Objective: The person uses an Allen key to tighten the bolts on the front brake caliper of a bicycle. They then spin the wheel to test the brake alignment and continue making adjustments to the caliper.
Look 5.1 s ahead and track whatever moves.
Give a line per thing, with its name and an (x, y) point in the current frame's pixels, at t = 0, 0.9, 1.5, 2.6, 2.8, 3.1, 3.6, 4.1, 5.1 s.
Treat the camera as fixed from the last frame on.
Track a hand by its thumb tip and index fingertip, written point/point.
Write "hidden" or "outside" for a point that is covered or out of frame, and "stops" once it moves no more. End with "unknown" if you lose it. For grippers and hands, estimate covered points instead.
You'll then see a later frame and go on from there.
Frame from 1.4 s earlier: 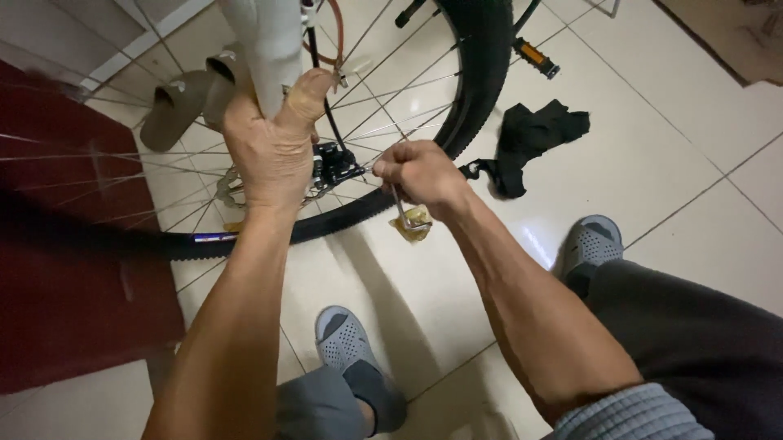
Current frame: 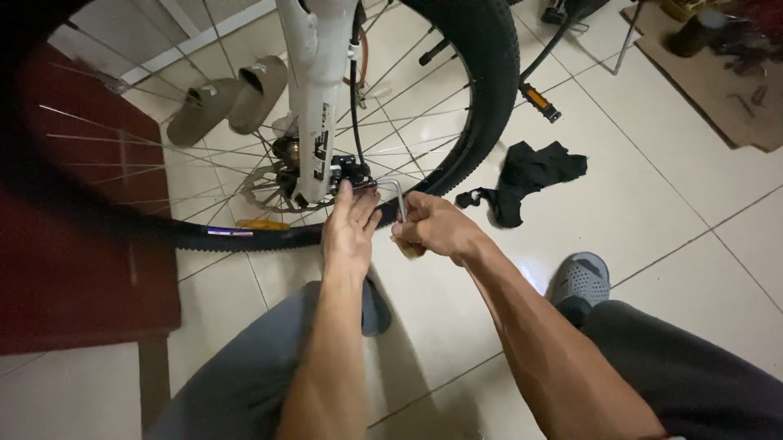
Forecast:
silver Allen key: (401, 205) (397, 202) (400, 177) (391, 159) (388, 165) (385, 165) (387, 162) (389, 160) (398, 155)
left hand: (345, 182)/(364, 187) (368, 181)/(369, 190) (377, 176)/(379, 187) (369, 183)/(369, 197) (368, 180)/(368, 196) (368, 182)/(369, 196) (368, 185)/(367, 198) (371, 181)/(372, 193) (373, 180)/(371, 192)
right hand: (391, 234)/(395, 228) (392, 231)/(399, 223) (407, 171)/(404, 175) (391, 162)/(395, 148) (387, 169)/(387, 164) (383, 168)/(383, 167) (384, 178)/(384, 164) (387, 178)/(390, 165) (395, 182)/(388, 181)

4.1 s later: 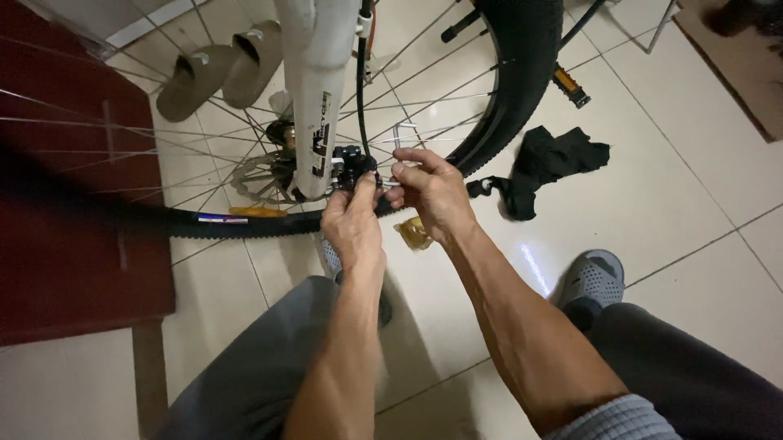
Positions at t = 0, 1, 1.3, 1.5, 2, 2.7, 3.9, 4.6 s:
silver Allen key: (398, 148) (408, 143) (404, 174) (393, 183) (392, 182) (390, 178) (410, 216) (411, 220)
right hand: (395, 168)/(398, 153) (403, 173)/(396, 172) (405, 179)/(398, 170) (396, 188)/(390, 179) (393, 183)/(387, 178) (389, 181)/(394, 166) (389, 186)/(387, 197) (401, 180)/(397, 195)

